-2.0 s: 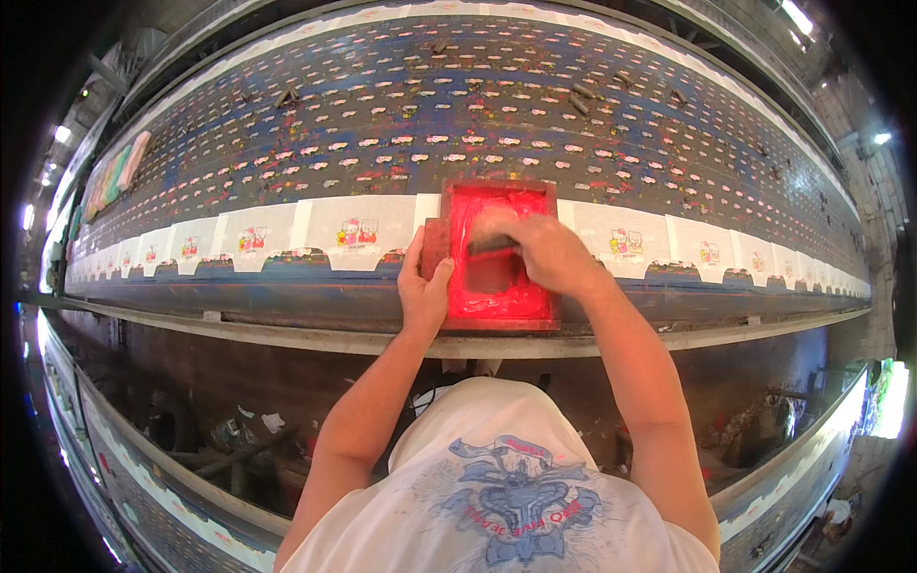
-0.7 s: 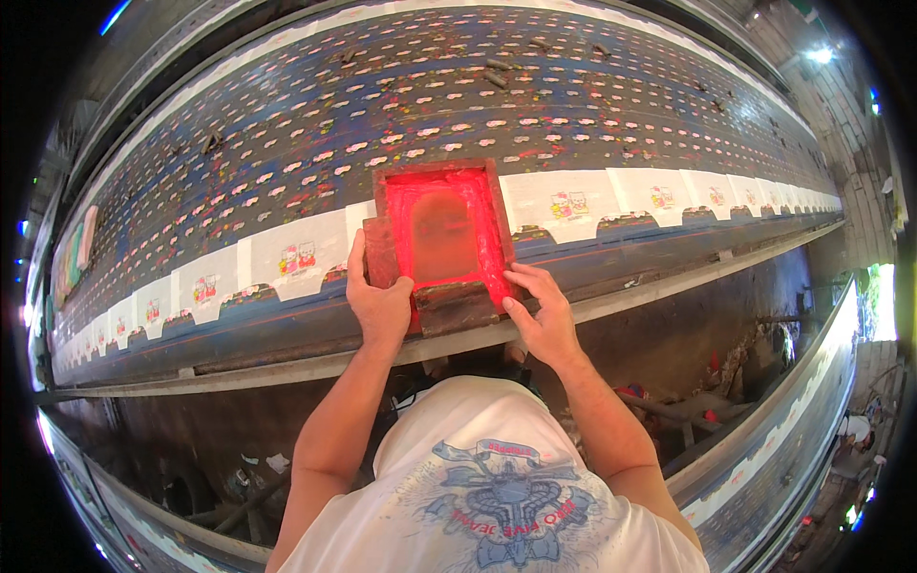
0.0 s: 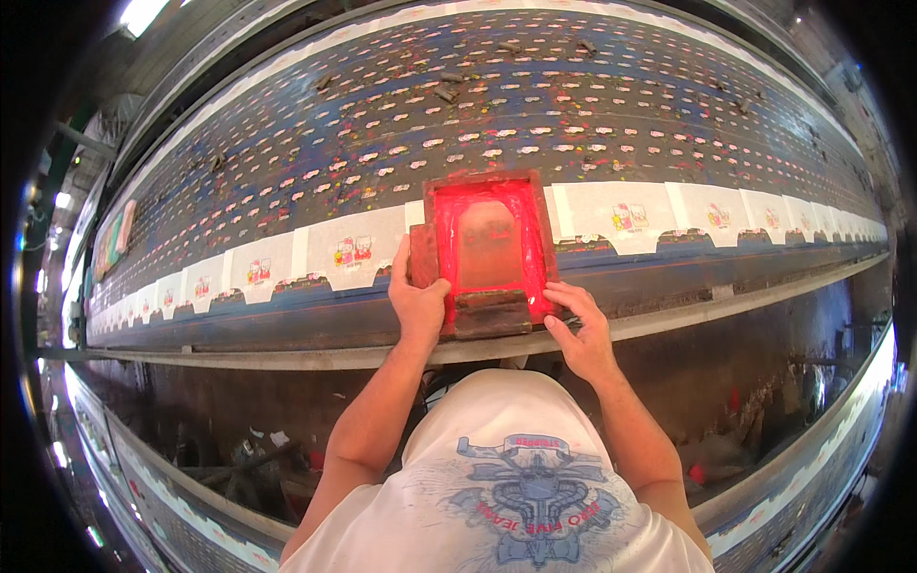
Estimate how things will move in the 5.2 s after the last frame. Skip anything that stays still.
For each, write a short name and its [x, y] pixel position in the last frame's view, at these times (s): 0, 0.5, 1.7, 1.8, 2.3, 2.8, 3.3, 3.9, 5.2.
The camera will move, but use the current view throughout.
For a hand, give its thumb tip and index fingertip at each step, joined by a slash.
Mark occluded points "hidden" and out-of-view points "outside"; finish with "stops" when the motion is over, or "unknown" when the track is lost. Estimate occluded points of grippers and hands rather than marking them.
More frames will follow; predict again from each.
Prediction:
wooden printing screen with red ink: [489, 251] [493, 253] [497, 256] [498, 257] [499, 252] [529, 243] [624, 236] stops
dark wooden squeegee: [493, 314] [494, 312] [495, 251] [494, 257] [497, 315] [536, 310] [632, 295] [642, 293] [634, 234]
left hand: [444, 280]/[407, 236] [450, 281]/[412, 237] [462, 283]/[426, 243] [462, 282]/[426, 244] [462, 277]/[425, 238] [488, 275]/[449, 225] [582, 263]/[546, 217] [594, 263]/[555, 219] [601, 260]/[562, 223]
right hand: [547, 321]/[545, 293] [513, 344]/[504, 317] [525, 263]/[493, 240] [526, 272]/[493, 248] [517, 333]/[494, 307] [580, 315]/[584, 283] [665, 308]/[667, 280] [655, 319]/[656, 291] [656, 247]/[630, 226]

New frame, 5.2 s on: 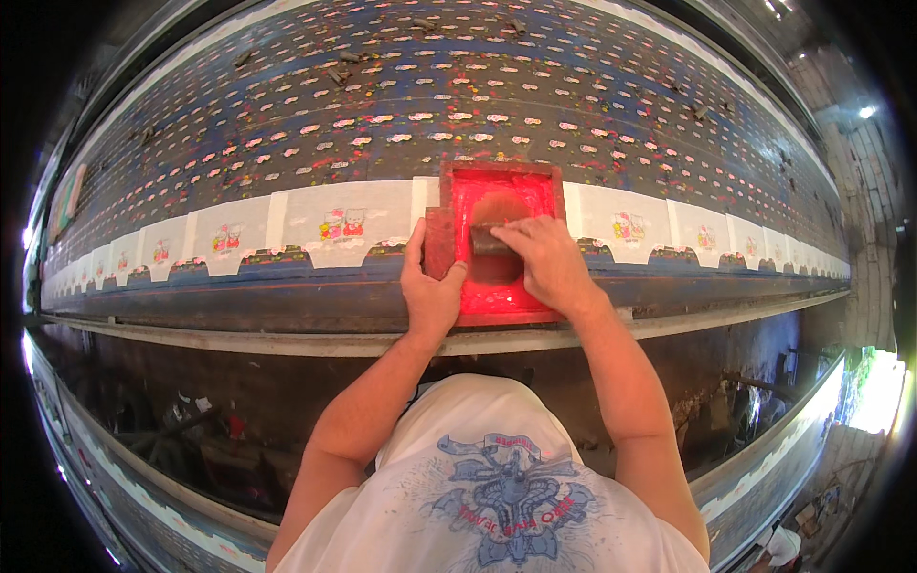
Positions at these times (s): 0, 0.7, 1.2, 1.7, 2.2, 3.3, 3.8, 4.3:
wooden printing screen with red ink: [502, 242] [503, 241] [606, 240] [628, 246] [624, 242] [629, 246] [630, 244] [693, 250]
dark wooden squeegee: [502, 239] [505, 308] [608, 299] [627, 302] [637, 299] [633, 287] [628, 300] [694, 298]
left hand: [461, 263]/[423, 219] [462, 265]/[425, 214] [564, 258]/[536, 205] [587, 270]/[556, 217] [592, 265]/[563, 217] [598, 255]/[567, 218] [586, 265]/[563, 215] [663, 266]/[649, 222]
right hand: [532, 256]/[499, 229] [540, 319]/[551, 284] [633, 314]/[639, 285] [655, 320]/[661, 296] [642, 311]/[633, 292] [647, 304]/[631, 282] [653, 313]/[661, 287] [709, 312]/[713, 290]

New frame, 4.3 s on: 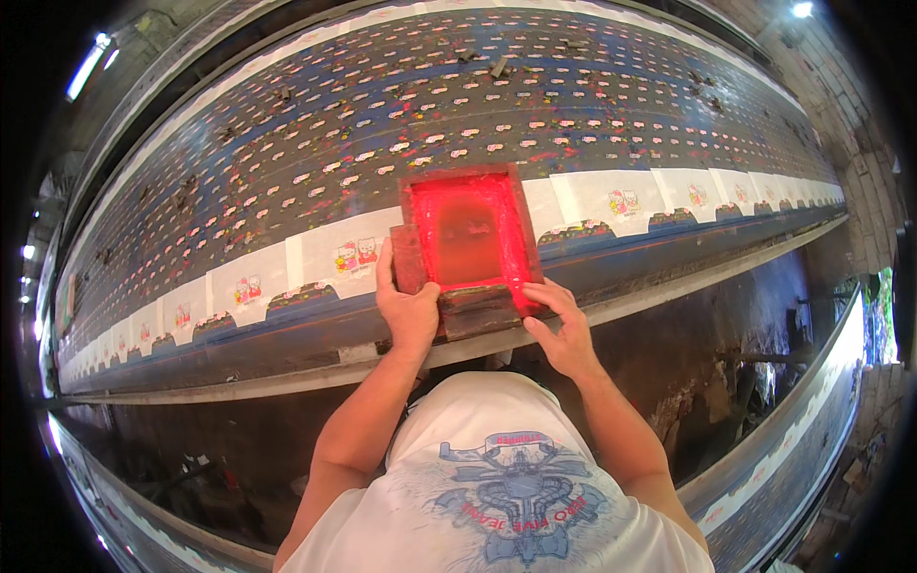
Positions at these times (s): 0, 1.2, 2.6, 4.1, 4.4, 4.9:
wooden printing screen with red ink: [468, 248] [504, 242] [507, 243] [623, 224] stops
dark wooden squeegee: [480, 311] [518, 293] [521, 302] [647, 270] [647, 266] [625, 179]
left hand: [429, 282]/[388, 238] [466, 276]/[423, 232] [472, 274]/[430, 236] [600, 251]/[560, 210] stops
right hand: [525, 323]/[525, 291] [541, 295]/[521, 284] [544, 320]/[536, 287] [659, 297]/[657, 273] [657, 278]/[645, 260] [637, 187]/[620, 173]

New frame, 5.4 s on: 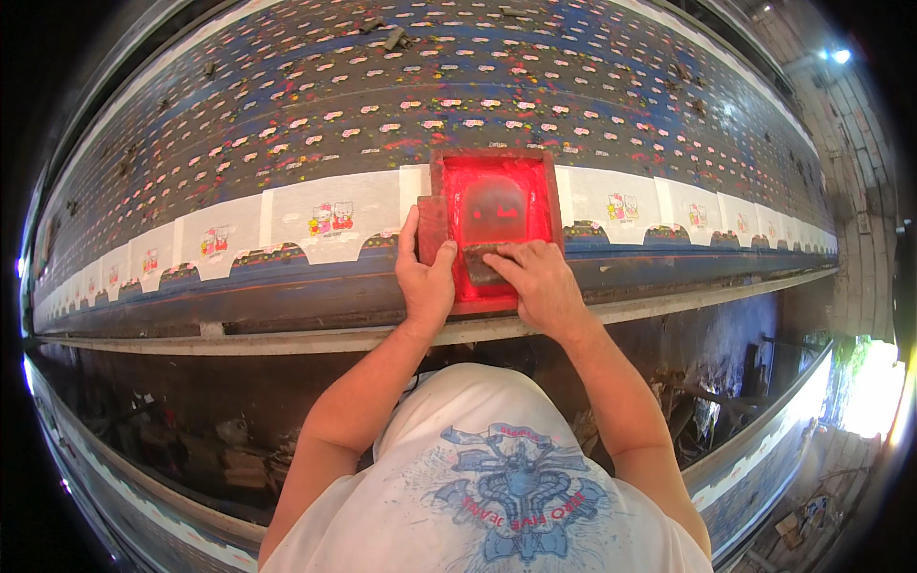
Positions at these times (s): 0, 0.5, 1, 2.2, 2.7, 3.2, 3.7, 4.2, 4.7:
wooden printing screen with red ink: [494, 229] [496, 229] [590, 222] [617, 226] [621, 226] [621, 227] [634, 225] [693, 228] [686, 231]
dark wooden squeegee: [499, 264] [504, 294] [596, 285] [638, 271] [628, 194] [633, 274] [643, 282] [701, 274] [705, 275]
left hand: [451, 244]/[414, 206] [452, 253]/[413, 204] [547, 247]/[517, 194] [588, 245]/[555, 200] [584, 236]/[557, 204] [589, 238]/[558, 202] [596, 247]/[570, 198] [667, 247]/[649, 204] [670, 250]/[649, 208]
right hand: [522, 281]/[492, 256] [529, 308]/[533, 274] [624, 296]/[629, 269] [647, 274]/[633, 260] [640, 205]/[623, 184] [644, 288]/[628, 267] [664, 286]/[669, 261] [714, 281]/[715, 261] [708, 299]/[712, 277]

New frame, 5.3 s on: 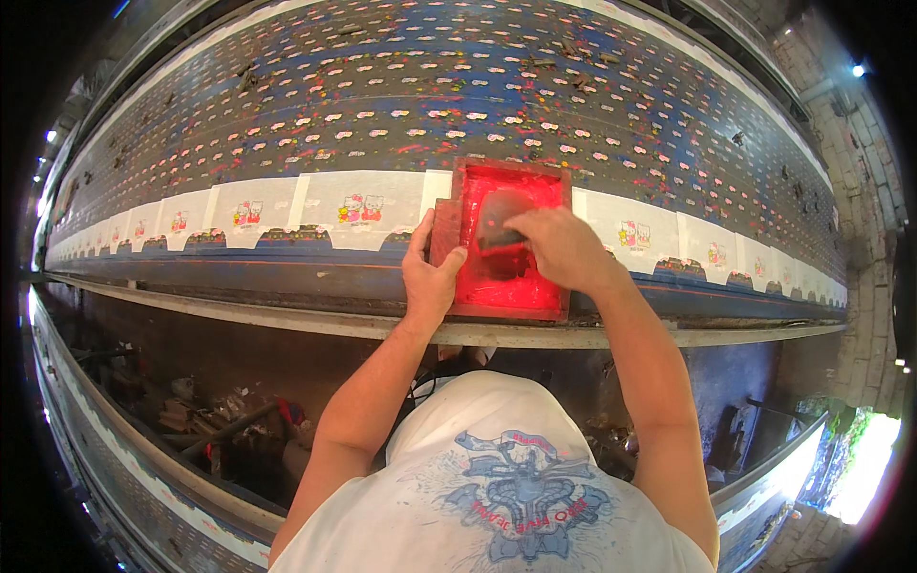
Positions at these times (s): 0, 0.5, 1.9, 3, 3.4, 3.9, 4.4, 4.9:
wooden printing screen with red ink: [510, 239] [509, 241] [579, 241] [621, 259] [624, 253] [631, 253] stops
dark wooden squeegee: [510, 236] [515, 197] [580, 304] [634, 314] [633, 304] [642, 222] [633, 265] [633, 309]
left hand: [460, 251]/[431, 212] [459, 249]/[432, 215] [535, 263]/[508, 208] [588, 280]/[559, 226] [590, 274]/[562, 221] [598, 269]/[569, 222] [593, 256]/[566, 224] [588, 268]/[566, 221]
right hand: [534, 244]/[512, 228] [536, 211]/[512, 186] [612, 314]/[619, 288] [657, 338]/[662, 316] [640, 317]/[630, 297] [653, 229]/[640, 211] [642, 283]/[628, 259] [637, 332]/[636, 307]

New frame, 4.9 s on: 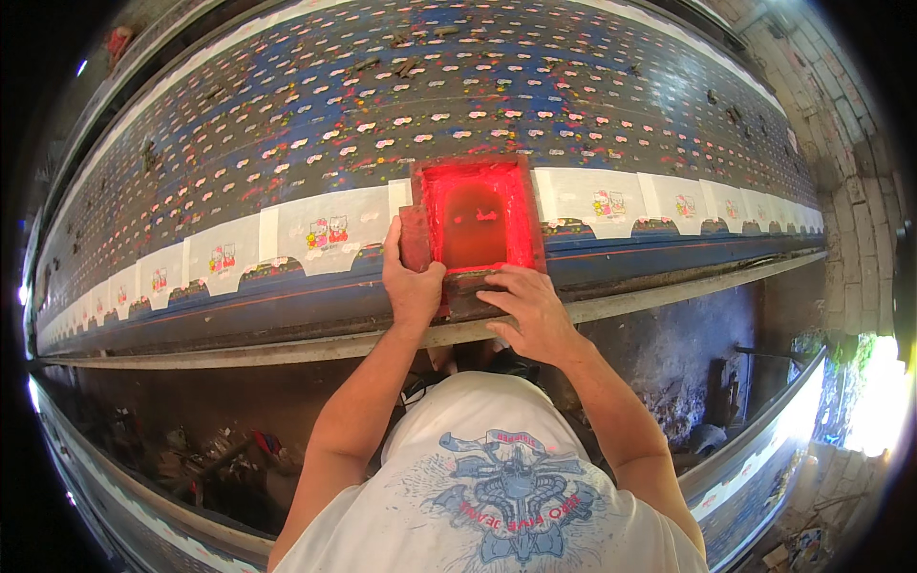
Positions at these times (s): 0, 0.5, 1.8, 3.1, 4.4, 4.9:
wooden printing screen with red ink: [476, 233] [546, 221] [606, 224] [606, 222] [684, 220] [676, 221]
dark wooden squeegee: [481, 295] [555, 283] [622, 266] [620, 267] [693, 264] [697, 265]
left hand: [431, 260]/[394, 218] [504, 249]/[470, 199] [578, 249]/[541, 206] [571, 240]/[541, 207] [653, 240]/[630, 197] [657, 242]/[633, 205]
right hand: [496, 319]/[484, 292] [591, 290]/[594, 263] [637, 284]/[628, 264] [631, 281]/[615, 263] [715, 278]/[714, 259] [708, 291]/[712, 271]

